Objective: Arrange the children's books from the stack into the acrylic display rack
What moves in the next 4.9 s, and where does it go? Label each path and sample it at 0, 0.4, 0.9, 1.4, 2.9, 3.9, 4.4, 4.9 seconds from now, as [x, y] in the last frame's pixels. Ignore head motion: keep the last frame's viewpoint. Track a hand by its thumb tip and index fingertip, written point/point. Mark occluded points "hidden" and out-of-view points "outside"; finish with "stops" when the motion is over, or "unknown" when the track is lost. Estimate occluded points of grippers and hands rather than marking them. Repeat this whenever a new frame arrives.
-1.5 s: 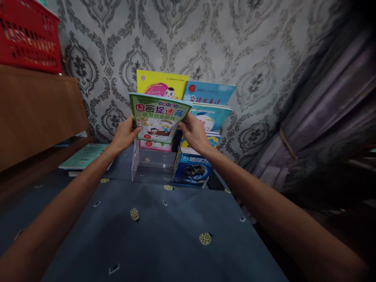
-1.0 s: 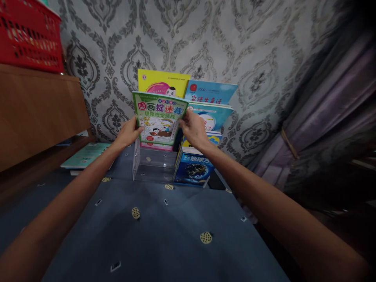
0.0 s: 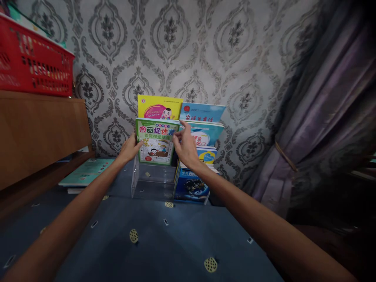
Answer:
white and teal Journey to the West book: [88, 172] [88, 172] [88, 172] [88, 172] [92, 172] [89, 189] [125, 255] [134, 264]
left hand: [141, 142]/[139, 140] [142, 140]/[140, 139] [141, 141]/[140, 141] [142, 144]/[142, 141] [105, 183]/[100, 173] [100, 203]/[101, 204] [152, 271]/[147, 277] [119, 224]/[119, 219]
right hand: [174, 137]/[177, 119] [170, 148]/[164, 140] [170, 150]/[164, 143] [171, 151]/[165, 143] [152, 247]/[142, 238] [153, 251]/[145, 243] [161, 228]/[153, 223] [155, 243]/[148, 238]

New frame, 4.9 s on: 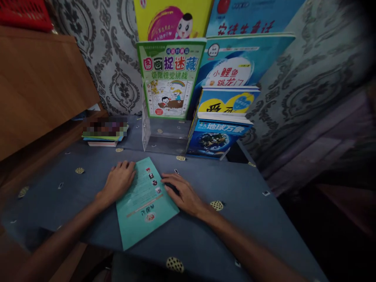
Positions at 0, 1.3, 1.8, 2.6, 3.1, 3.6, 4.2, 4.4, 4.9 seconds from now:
white and teal Journey to the West book: [144, 200] [171, 211] [169, 213] [167, 258] [166, 272] [185, 207] [185, 206] [183, 206] [184, 202]
left hand: [134, 171]/[134, 167] [157, 180]/[164, 173] [147, 191]/[155, 179] outside/[147, 227] [132, 263]/[149, 230] [149, 178]/[159, 178] [167, 179]/[163, 176] [161, 173]/[154, 176] [165, 175]/[168, 168]
right hand: [165, 187]/[159, 183] [177, 194]/[174, 172] [184, 197]/[181, 175] outside/[185, 243] outside/[182, 267] [215, 208]/[196, 198] [197, 180]/[202, 187] [198, 182]/[206, 190] [171, 190]/[167, 179]

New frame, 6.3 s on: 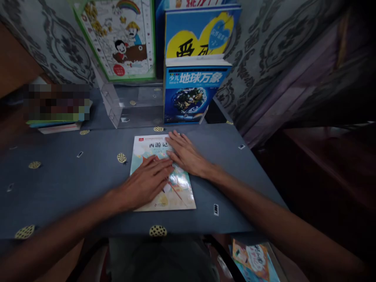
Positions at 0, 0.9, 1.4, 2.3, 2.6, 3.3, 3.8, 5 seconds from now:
white and teal Journey to the West book: [160, 170] [158, 171] [146, 176] [146, 171] [145, 172] [142, 172] [140, 159] [141, 160]
left hand: [168, 180]/[177, 171] [149, 159]/[149, 145] [157, 155]/[157, 149] [179, 169]/[178, 159] [181, 172]/[178, 159] [139, 212]/[153, 184] [153, 197]/[157, 177] [152, 191]/[158, 180]
right hand: [167, 152]/[163, 139] [174, 145]/[172, 137] [183, 143]/[178, 146] [192, 139]/[186, 147] [198, 143]/[188, 150] [169, 143]/[163, 144] [166, 146]/[161, 142] [157, 180]/[152, 156]

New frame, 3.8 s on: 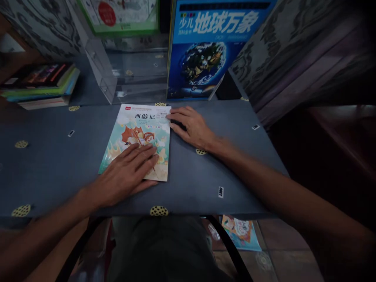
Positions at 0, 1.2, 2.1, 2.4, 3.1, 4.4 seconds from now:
left hand: [155, 179]/[159, 159] [154, 174]/[160, 162] [156, 177]/[161, 159] [155, 177]/[166, 167] [162, 138]/[175, 125] [132, 126]/[128, 113]
right hand: [169, 125]/[163, 120] [159, 162]/[153, 135] [160, 182]/[147, 147] [160, 180]/[150, 142] [162, 184]/[152, 134] [149, 133]/[161, 106]

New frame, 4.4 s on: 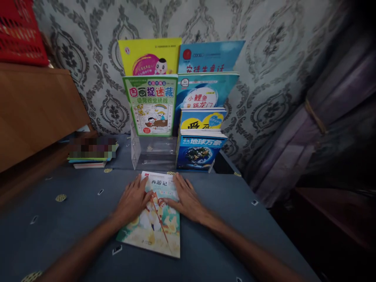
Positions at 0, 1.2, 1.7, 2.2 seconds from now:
white and teal Journey to the West book: [154, 210] [155, 211] [157, 195] [158, 200]
right hand: [162, 200]/[172, 176] [171, 215]/[179, 193] [183, 184]/[178, 171] [187, 205]/[179, 195]

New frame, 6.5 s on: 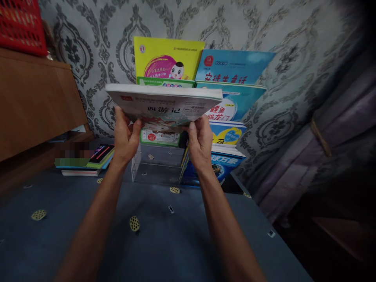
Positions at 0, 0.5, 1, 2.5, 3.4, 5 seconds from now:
white and teal Journey to the West book: [163, 112] [166, 103] [165, 101] [162, 121] [161, 119] [169, 116]
right hand: [192, 120]/[184, 112] [181, 125]/[185, 103] [182, 125]/[186, 105] [182, 126]/[181, 113] [179, 128]/[177, 116] unknown

